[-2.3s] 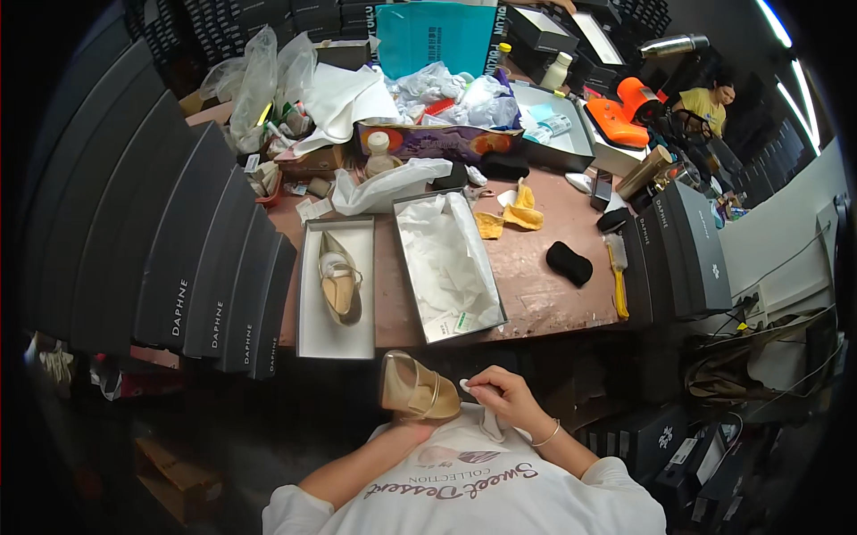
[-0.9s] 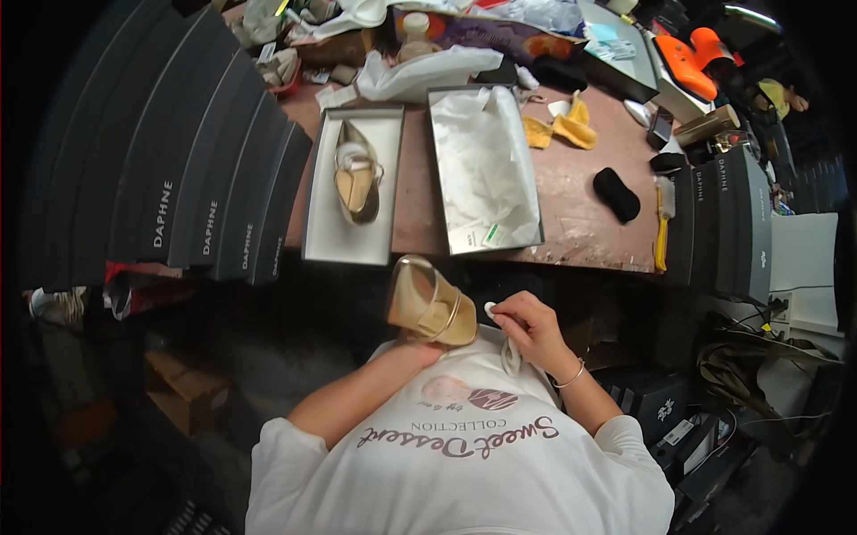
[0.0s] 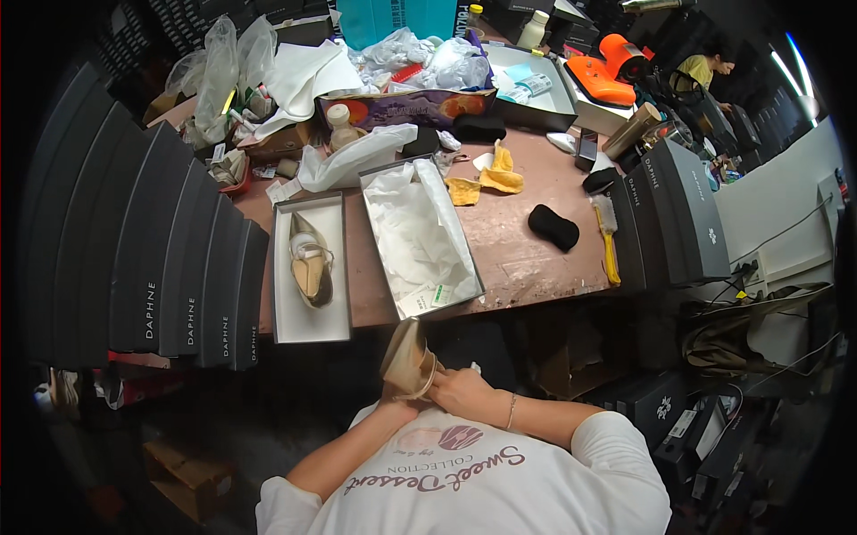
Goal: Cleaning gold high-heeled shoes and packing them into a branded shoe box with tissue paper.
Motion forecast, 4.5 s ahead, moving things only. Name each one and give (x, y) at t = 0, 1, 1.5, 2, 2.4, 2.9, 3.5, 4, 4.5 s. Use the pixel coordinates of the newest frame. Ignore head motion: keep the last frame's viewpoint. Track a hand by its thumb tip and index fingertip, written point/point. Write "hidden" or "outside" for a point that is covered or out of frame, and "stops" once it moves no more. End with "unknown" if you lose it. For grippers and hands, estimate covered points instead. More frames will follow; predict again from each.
gold high-heeled shoe: (407, 361) (412, 369) (418, 366) (411, 365) (405, 363) (407, 368) (408, 371) (415, 372) (374, 345)
small white cleaning cloth: (474, 370) (489, 372) (468, 387) (489, 370) (479, 372) (484, 371) (471, 386) (494, 371) (490, 178)
left hand: (404, 360)/(421, 357) (404, 361)/(421, 355) (399, 359)/(423, 353) (395, 359)/(423, 355) (402, 363)/(419, 358) (401, 364)/(417, 360) (415, 372)/(418, 362) (405, 368)/(416, 358) (384, 336)/(409, 331)
right hand: (439, 396)/(438, 391) (446, 401)/(448, 398) (474, 387)/(471, 382) (445, 397)/(443, 392) (435, 395)/(436, 391) (440, 399)/(443, 396) (475, 391)/(473, 385) (462, 400)/(461, 395) (425, 355)/(407, 269)

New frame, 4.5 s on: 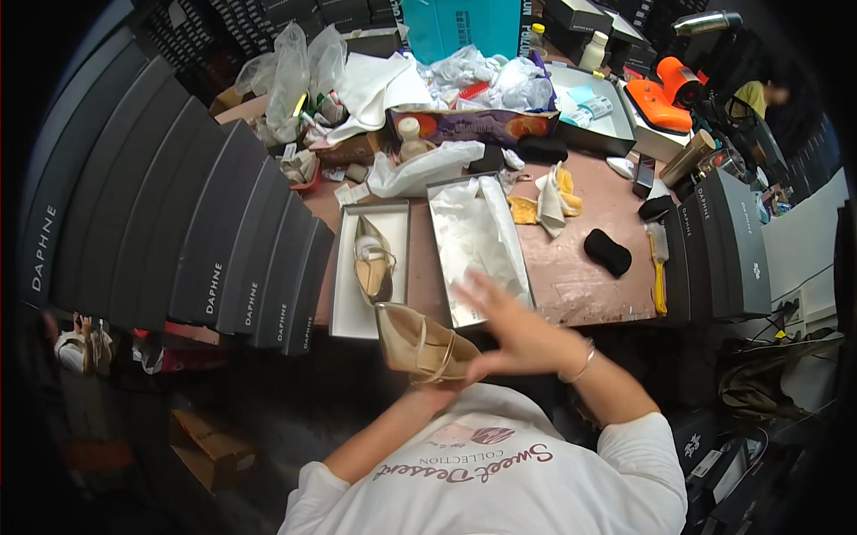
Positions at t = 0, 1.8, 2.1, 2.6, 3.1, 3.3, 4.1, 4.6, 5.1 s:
gold high-heeled shoe: (424, 348) (557, 260) (557, 260) (557, 260) (557, 260) (557, 260) (591, 279) (521, 307) (529, 323)
white translucent shoe bag: (477, 249) (430, 266) (465, 271) (425, 279) (427, 281) (437, 269) (475, 254) (512, 237) (498, 250)
left hand: (435, 340)/(460, 338) (403, 291)/(415, 279) (422, 317)/(421, 300) (372, 247)/(387, 238) (403, 362)/(411, 342) (404, 347)/(407, 318) (445, 225)/(448, 211) (467, 289)/(473, 273) (490, 289)/(493, 271)
right hand: (473, 360)/(467, 279) (424, 298)/(433, 310) (444, 292)/(450, 310) (452, 334)/(456, 250) (429, 299)/(426, 272) (518, 272)/(524, 245) (594, 318)/(600, 258) (520, 323)/(523, 288) (558, 324)/(526, 293)

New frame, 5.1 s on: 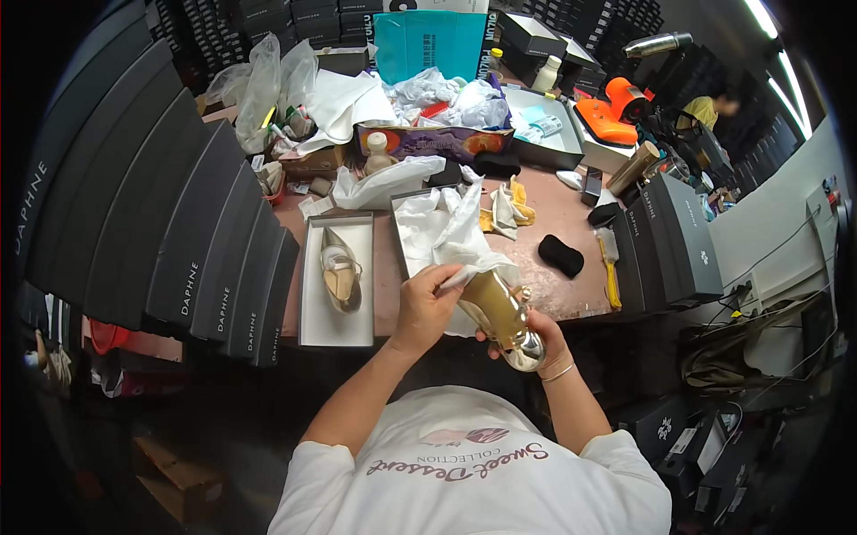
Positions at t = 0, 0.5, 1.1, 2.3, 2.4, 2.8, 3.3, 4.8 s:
gold high-heeled shoe: (499, 313) (529, 290) (388, 260) hidden hidden hidden hidden hidden
gold high-heeled shoe: (340, 270) (340, 270) (340, 270) (340, 270) (340, 270) (335, 260) (411, 275) (506, 274)
white translucent shoe bag: (467, 247) (523, 290) (419, 280) (514, 257) stops
white tissue paper: (422, 230) (422, 230) hidden (367, 313) (354, 347) (311, 387) (304, 317) (384, 266)
left hand: (461, 284)/(462, 267) (528, 374)/(551, 360) (390, 298)/(383, 283) (328, 318)/(329, 302) (317, 348)/(320, 330) (269, 384)/(265, 364) (270, 260)/(273, 253) (358, 197)/(354, 185)
right hand: (526, 312)/(493, 289) (519, 298)/(513, 274) (433, 361)/(424, 323) (405, 302)/(397, 296) (382, 342)/(369, 334) (324, 312)/(330, 256) (453, 307)/(424, 258) (543, 324)/(519, 278)

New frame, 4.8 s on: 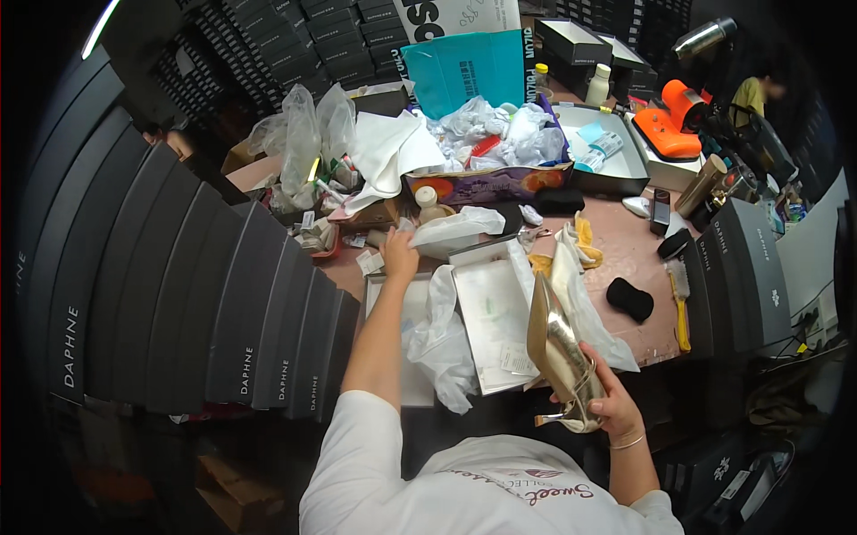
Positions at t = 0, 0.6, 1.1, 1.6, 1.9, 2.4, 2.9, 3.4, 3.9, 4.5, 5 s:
gold high-heeled shoe: (562, 356) (553, 369) (550, 373) (648, 269) (627, 266) (614, 292) (606, 291) (599, 239) stops
white translucent shoe bag: (583, 301) (583, 301) (583, 301) (583, 301) (583, 301) (583, 301) (583, 301) (565, 300) (505, 336) (453, 375) (485, 352)
white tissue paper: (439, 341) (457, 401) (376, 268) (377, 260) (349, 233) (386, 220) (388, 244) stops
white translucent shoe bag: (453, 230) (478, 331) (414, 302) (411, 300) (403, 257) (404, 251) (410, 323) (410, 381) (467, 417) stops
left hand: (416, 246)/(411, 233) (449, 372)/(437, 340) (369, 308)/(367, 299) (366, 305)/(365, 296) (357, 273)/(357, 267) (365, 258)/(364, 250) (375, 322)/(369, 290) (463, 372)/(458, 348) (455, 339)/(460, 304) (375, 344)/(400, 327) (423, 392)/(432, 386)
right hand: (598, 405)/(581, 345) (587, 415)/(567, 355) (580, 425)/(559, 361) (645, 328)/(656, 273) (631, 311)/(642, 264) (624, 342)/(633, 288) (619, 343)/(624, 286) (562, 313)/(580, 307) (509, 384)/(520, 365) (510, 446)/(503, 432) (544, 390)/(540, 364)

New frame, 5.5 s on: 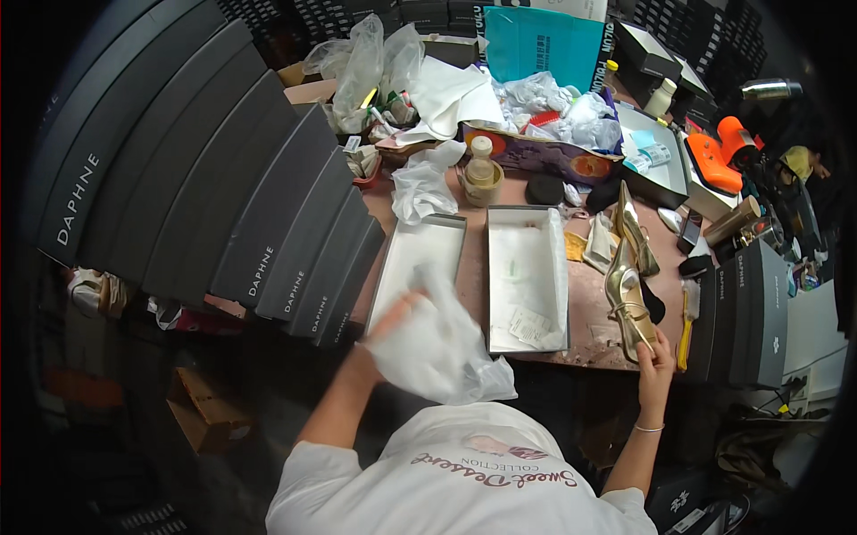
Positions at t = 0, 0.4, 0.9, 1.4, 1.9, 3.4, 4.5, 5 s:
gold high-heeled shoe: (628, 297) (600, 286) (601, 293) (592, 274) (618, 332) (501, 263) (390, 259) (605, 372)
white translucent shoe bag: (426, 341) (436, 339) (375, 177) (392, 185) stops
white translucent shoe bag: (485, 381) (485, 381) (485, 381) (460, 362) (464, 372) (491, 291) (381, 266) (601, 368)
left hand: (405, 333)/(427, 304) (413, 348)/(411, 331) (384, 179)/(376, 175) (460, 316)/(462, 304) (450, 343)/(435, 352) (497, 367)/(513, 356) (399, 331)/(359, 298) (526, 316)/(522, 275)
right hand: (642, 346)/(641, 335) (610, 333)/(609, 330) (610, 341)/(611, 335) (588, 326)/(604, 280) (640, 362)/(625, 330) (484, 335)/(485, 314) (491, 374)/(498, 331) (625, 385)/(594, 359)

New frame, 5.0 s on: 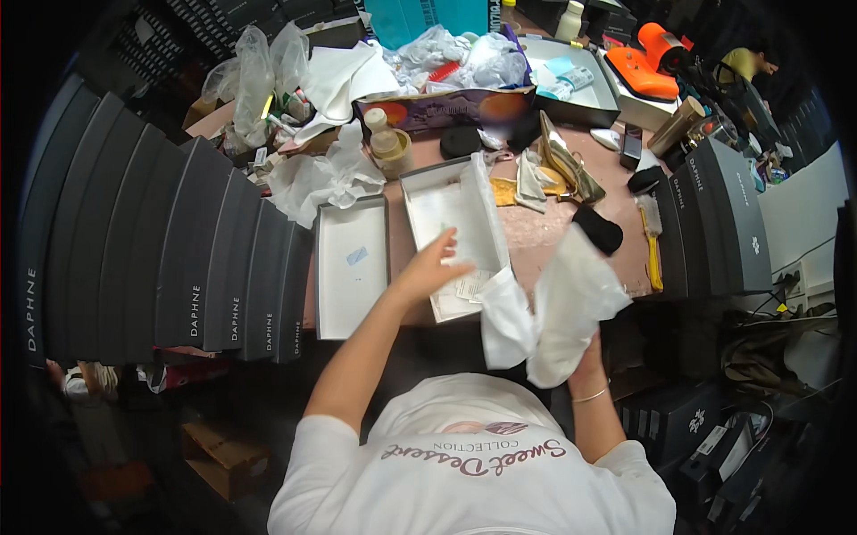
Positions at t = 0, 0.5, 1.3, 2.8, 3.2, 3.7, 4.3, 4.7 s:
gold high-heeled shoe: (568, 314) (600, 307) (588, 287) (586, 231) (566, 231) (492, 233) (468, 213) (427, 168)
white translucent shoe bag: (562, 310) (592, 304) (582, 283) (582, 235) (560, 231) (483, 238) (464, 213) (417, 159)
white foam wrapping sheet: (490, 217) (490, 217) (490, 217) (524, 177) (486, 217) (363, 250) (344, 273) (344, 273)
small printed paper slip: (473, 286) (470, 269) (353, 227) hidden hidden hidden hidden hidden
small green and white packet: hidden (463, 286) (463, 286) (463, 286) (463, 286) (473, 276) (480, 269) (484, 265)
left hand: (469, 276)/(455, 235) (480, 278)/(472, 261) (342, 206)/(339, 197) (543, 211)/(538, 217) (514, 273)/(514, 235) (318, 286)/(324, 280) (423, 339)/(429, 329) (457, 276)/(470, 246)
right hand: (592, 324)/(553, 303) (624, 327)/(592, 294) (614, 297)/(584, 275) (602, 272)/(583, 241) (611, 254)/(582, 221) (481, 261)/(491, 240) (461, 216)/(458, 206) (414, 164)/(409, 158)

